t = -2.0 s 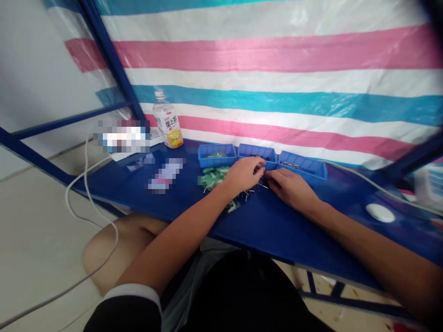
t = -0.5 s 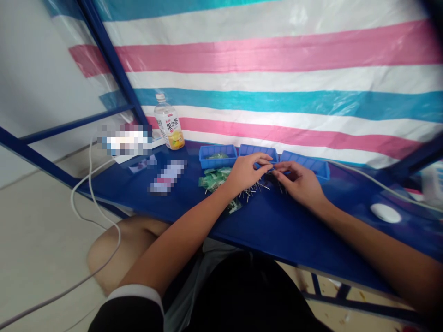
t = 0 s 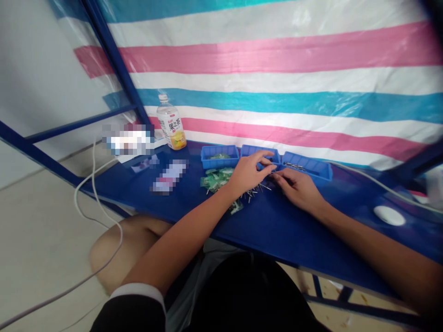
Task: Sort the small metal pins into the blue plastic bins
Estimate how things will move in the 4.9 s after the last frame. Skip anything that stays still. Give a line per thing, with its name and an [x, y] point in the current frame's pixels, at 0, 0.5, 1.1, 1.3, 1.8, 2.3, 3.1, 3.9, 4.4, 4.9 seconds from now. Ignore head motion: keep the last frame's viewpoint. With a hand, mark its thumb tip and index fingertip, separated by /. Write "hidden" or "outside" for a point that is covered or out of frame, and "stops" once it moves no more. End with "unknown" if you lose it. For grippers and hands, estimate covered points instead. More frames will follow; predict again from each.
thin metal pin: [274, 172] [291, 160] hidden hidden hidden hidden hidden hidden hidden hidden
left hand: [274, 167]/[275, 156] [272, 184]/[274, 176] [261, 173]/[271, 173] [264, 174]/[271, 172] [266, 175]/[272, 170] [267, 172]/[279, 169] [268, 167]/[277, 161] [265, 161]/[270, 148] [263, 161]/[270, 148] [266, 164]/[272, 150]
right hand: [275, 176]/[270, 179] [289, 162]/[280, 167] [271, 185]/[268, 179] [275, 184]/[267, 181] [277, 181]/[267, 178] [277, 179]/[271, 175] [278, 176]/[277, 168] [278, 165]/[273, 175] [270, 182]/[265, 177] [274, 183]/[265, 182]

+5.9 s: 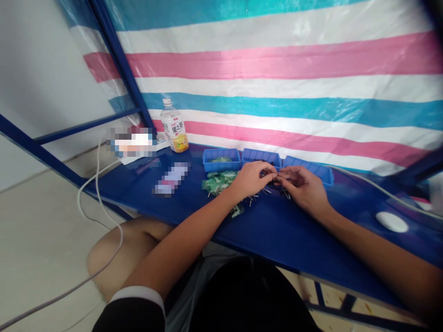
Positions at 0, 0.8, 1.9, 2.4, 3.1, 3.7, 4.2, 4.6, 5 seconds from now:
left hand: [275, 176]/[277, 175] [277, 177]/[280, 171] [272, 173]/[271, 164] [272, 177]/[273, 171] [277, 177]/[276, 166] [272, 189]/[272, 182] [266, 180]/[269, 180] stops
right hand: [278, 180]/[280, 173] [278, 184]/[278, 169] [278, 179]/[277, 175] [278, 179]/[278, 173] [277, 180]/[273, 181] [282, 165]/[279, 175] [275, 185]/[269, 181] [275, 185]/[268, 182] [278, 181]/[274, 178]

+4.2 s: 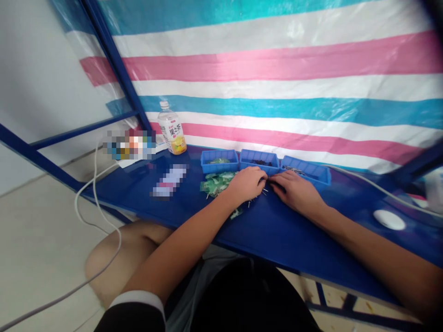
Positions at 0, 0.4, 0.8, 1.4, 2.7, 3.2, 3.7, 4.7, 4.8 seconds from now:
left hand: [264, 180]/[267, 181] [266, 181]/[268, 180] [267, 182]/[269, 181] [273, 176]/[276, 178] [276, 175]/[278, 173] [277, 174]/[280, 173] [270, 173]/[274, 172] [257, 177]/[265, 175] [258, 177]/[265, 176]
right hand: [273, 185]/[267, 181] [274, 185]/[266, 182] [276, 181]/[272, 178] [274, 181]/[276, 176] [276, 178]/[277, 180] [278, 177]/[276, 178] [280, 174]/[276, 180] [270, 188]/[264, 185] [271, 189]/[263, 186]

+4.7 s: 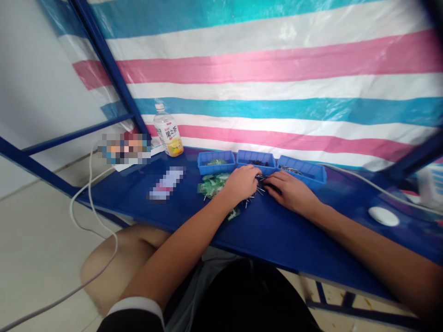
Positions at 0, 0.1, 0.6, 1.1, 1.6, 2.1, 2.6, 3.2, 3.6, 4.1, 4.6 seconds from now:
thin metal pin: hidden hidden hidden hidden hidden [271, 175] [270, 175] [270, 176] [271, 176] [277, 169] hidden
left hand: [254, 178]/[262, 176] [255, 178]/[262, 176] [259, 178]/[263, 176] [265, 178]/[270, 174] [268, 178]/[276, 170] [265, 176]/[274, 176] [267, 178]/[266, 173] [267, 177]/[273, 167] [268, 178]/[273, 165] [264, 183]/[265, 179] [254, 171]/[261, 170]
right hand: [267, 188]/[261, 185] [268, 189]/[260, 186] [271, 186]/[265, 184] [276, 180]/[272, 177] [277, 179]/[272, 177] [274, 181]/[270, 180] [274, 178]/[272, 172] [272, 182]/[269, 182] [272, 180]/[269, 181] [277, 169]/[276, 175] [262, 192]/[257, 185]

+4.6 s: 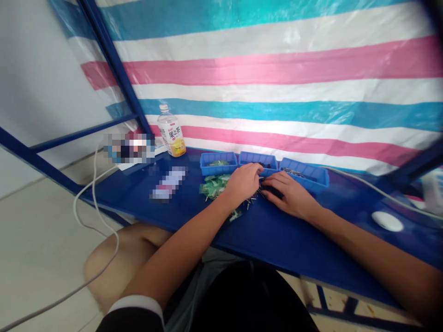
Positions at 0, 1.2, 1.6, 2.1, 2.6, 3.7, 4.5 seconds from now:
left hand: [256, 173]/[264, 172] [267, 177]/[272, 173] [269, 176]/[274, 176] [271, 181]/[277, 175] [271, 178]/[278, 176] [269, 177]/[271, 158] [268, 173]/[271, 158]
right hand: [265, 194]/[259, 187] [276, 182]/[270, 180] [277, 181]/[274, 179] [276, 185]/[275, 179] [274, 183]/[276, 180] [278, 175]/[277, 182] [268, 196]/[257, 195]

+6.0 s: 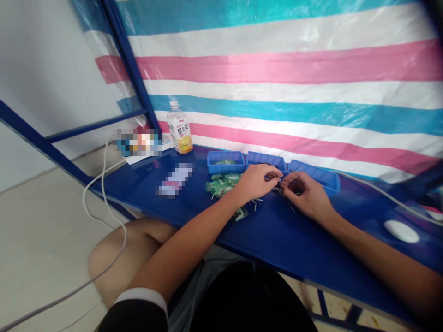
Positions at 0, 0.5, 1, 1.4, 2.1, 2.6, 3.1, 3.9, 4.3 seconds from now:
left hand: [278, 179]/[284, 177] [279, 179]/[287, 178] [277, 182]/[277, 178] [276, 177]/[280, 166] [268, 173]/[272, 172] [271, 176]/[274, 174] [280, 179]/[283, 180] [280, 178]/[286, 172] [278, 180]/[287, 175]
right hand: [282, 187]/[283, 181] [284, 183]/[286, 181] [283, 183]/[282, 180] [282, 182]/[278, 184] [284, 183]/[284, 186] [281, 189]/[276, 187] [282, 185]/[281, 177] [287, 182]/[286, 173] [282, 185]/[282, 181]

